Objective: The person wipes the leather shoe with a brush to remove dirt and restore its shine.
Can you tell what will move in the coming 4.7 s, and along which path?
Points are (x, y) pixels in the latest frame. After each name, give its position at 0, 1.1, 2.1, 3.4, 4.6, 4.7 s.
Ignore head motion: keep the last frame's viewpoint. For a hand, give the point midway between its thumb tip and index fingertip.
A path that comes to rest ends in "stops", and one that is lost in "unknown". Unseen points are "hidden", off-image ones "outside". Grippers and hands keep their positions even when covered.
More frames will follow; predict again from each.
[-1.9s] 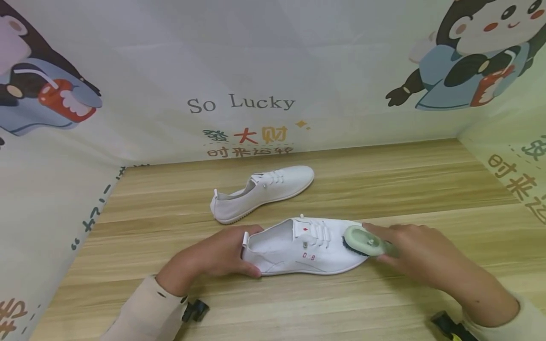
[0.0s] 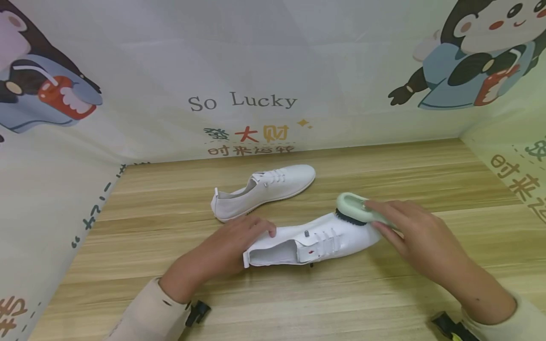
white lace-up shoe: (311, 242) (307, 254) (306, 260) (303, 264) (309, 274) (307, 273)
pale green shoe brush: (359, 209) (347, 225) (333, 238) (324, 245) (299, 258) (304, 257)
right hand: (356, 212) (350, 223) (336, 234) (327, 240) (306, 250) (310, 248)

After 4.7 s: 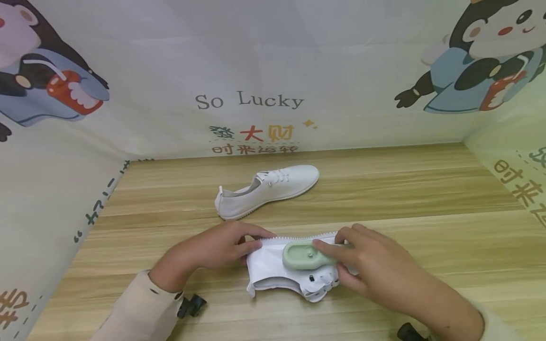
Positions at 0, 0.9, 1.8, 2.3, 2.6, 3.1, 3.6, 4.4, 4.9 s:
white lace-up shoe: (311, 273) (308, 261) (304, 275) (308, 265) (310, 262) (308, 264) (304, 269) (309, 262) (309, 264)
pale green shoe brush: (308, 257) (340, 237) (284, 260) (325, 246) (340, 240) (314, 242) (286, 249) (342, 239) (336, 245)
right hand: (315, 248) (345, 231) (294, 249) (332, 238) (348, 234) (321, 234) (294, 240) (348, 233) (342, 239)

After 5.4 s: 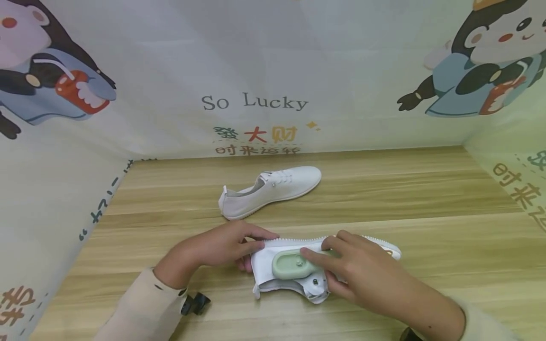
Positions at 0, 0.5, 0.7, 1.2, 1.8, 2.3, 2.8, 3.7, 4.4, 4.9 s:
white lace-up shoe: (315, 271) (313, 261) (317, 257) (318, 246) (326, 233) (343, 217) (361, 201) (374, 192) (385, 184) (386, 182)
pale green shoe brush: (296, 264) (340, 243) (355, 234) (352, 225) (344, 272) (346, 281) (347, 281) (348, 277) stops
left hand: (265, 238) (267, 235) (268, 236) (265, 244) (278, 247) (292, 235) (309, 219) (324, 207) (337, 199) (338, 192)
right hand: (306, 255) (348, 239) (362, 232) (360, 220) (345, 253) (345, 264) (347, 265) (349, 261) stops

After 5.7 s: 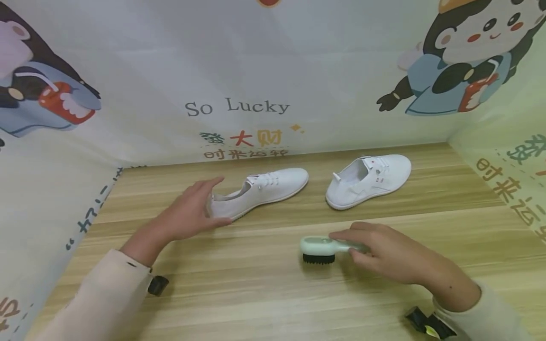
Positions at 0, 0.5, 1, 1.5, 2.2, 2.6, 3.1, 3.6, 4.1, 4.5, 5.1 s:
white lace-up shoe: (258, 192) (258, 193) (258, 194) (258, 209) (278, 244) (290, 258) (300, 244) (299, 242) (301, 242) (305, 237) (306, 238)
pale green shoe brush: (325, 248) (325, 248) (327, 243) (325, 245) (316, 253) (311, 259) (306, 249) (277, 243) (278, 242) (261, 249) (264, 243)
left hand: (226, 194) (223, 209) (226, 211) (220, 225) (233, 251) (249, 263) (255, 240) stops
right hand: (328, 238) (326, 238) (329, 235) (327, 235) (323, 243) (319, 247) (313, 241) (284, 238) (285, 236) (272, 244) (274, 241)

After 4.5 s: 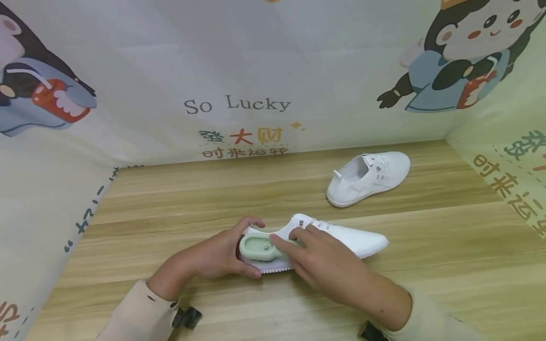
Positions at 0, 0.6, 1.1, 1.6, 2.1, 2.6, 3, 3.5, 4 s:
pale green shoe brush: (264, 248) (266, 242) (272, 252) (301, 246) (265, 253) (274, 251) (300, 247) (288, 250) (277, 253)
right hand: (274, 243) (277, 240) (281, 245) (305, 238) (277, 249) (284, 248) (306, 244) (296, 248) (286, 252)

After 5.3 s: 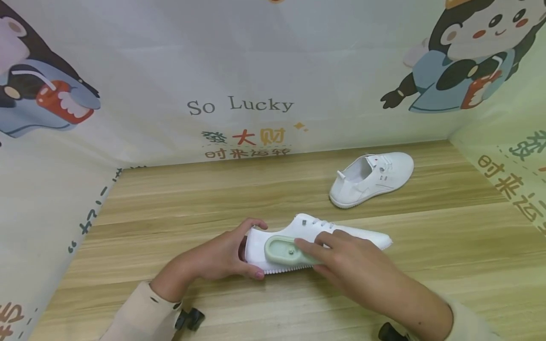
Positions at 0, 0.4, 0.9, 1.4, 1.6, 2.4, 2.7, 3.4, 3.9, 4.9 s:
pale green shoe brush: (289, 251) (314, 247) (306, 250) (305, 249) (318, 247) (338, 242) (313, 241) (330, 241) (357, 242) (307, 252)
right hand: (298, 250) (320, 244) (315, 246) (314, 245) (325, 242) (346, 239) (320, 236) (337, 238) (364, 241) (309, 246)

